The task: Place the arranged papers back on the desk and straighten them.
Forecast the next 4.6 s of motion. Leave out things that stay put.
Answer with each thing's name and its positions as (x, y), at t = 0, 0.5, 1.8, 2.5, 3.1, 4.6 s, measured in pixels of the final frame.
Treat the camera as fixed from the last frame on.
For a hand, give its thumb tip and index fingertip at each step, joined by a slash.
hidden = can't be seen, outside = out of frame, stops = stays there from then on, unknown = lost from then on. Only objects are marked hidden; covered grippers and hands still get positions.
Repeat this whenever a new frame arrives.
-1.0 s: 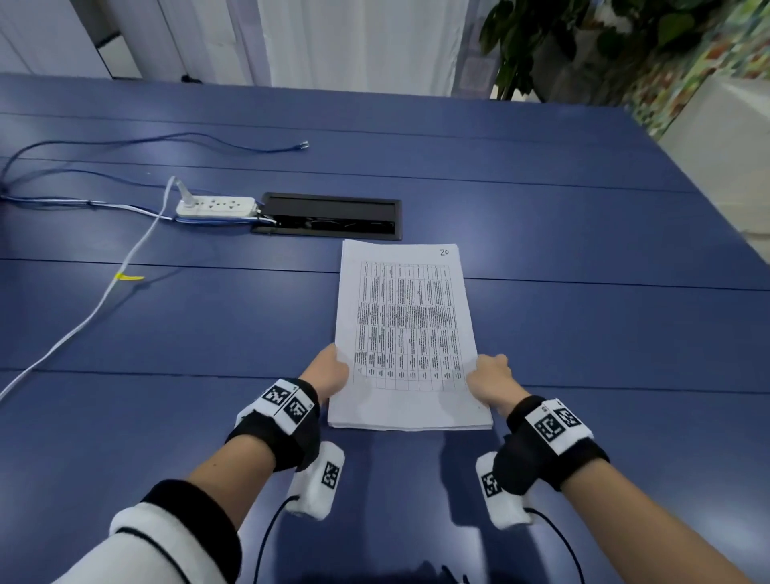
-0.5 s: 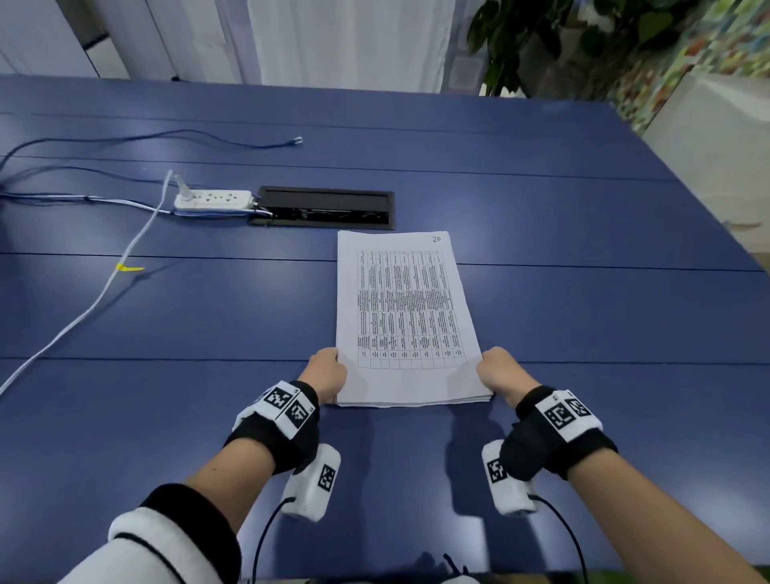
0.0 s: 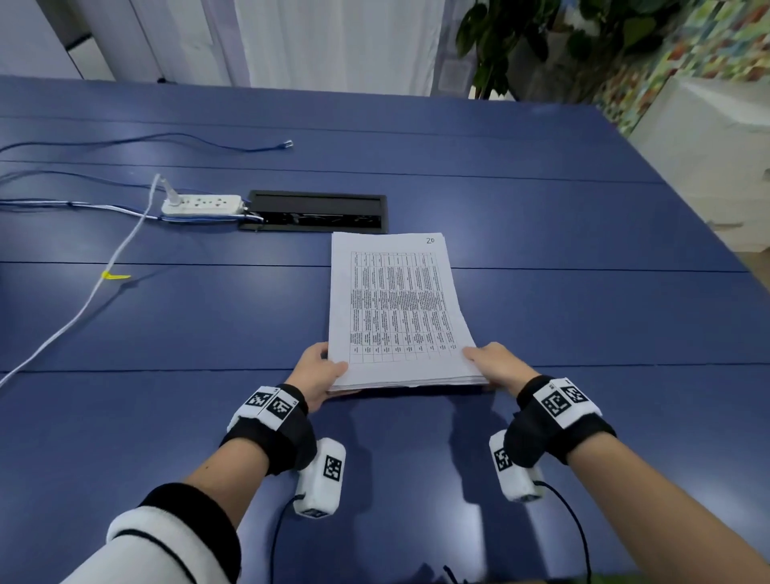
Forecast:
stack of printed white papers: (397, 306) (413, 303) stops
left hand: (343, 371)/(348, 354) (364, 354)/(368, 350) (353, 239)/(357, 238) (358, 250)/(352, 249) (340, 255)/(337, 257) (357, 339)/(362, 341)
right hand: (465, 354)/(467, 366) (476, 339)/(478, 346) (466, 247)/(464, 246) (443, 237)/(436, 232) (458, 246)/(465, 239) (489, 356)/(485, 360)

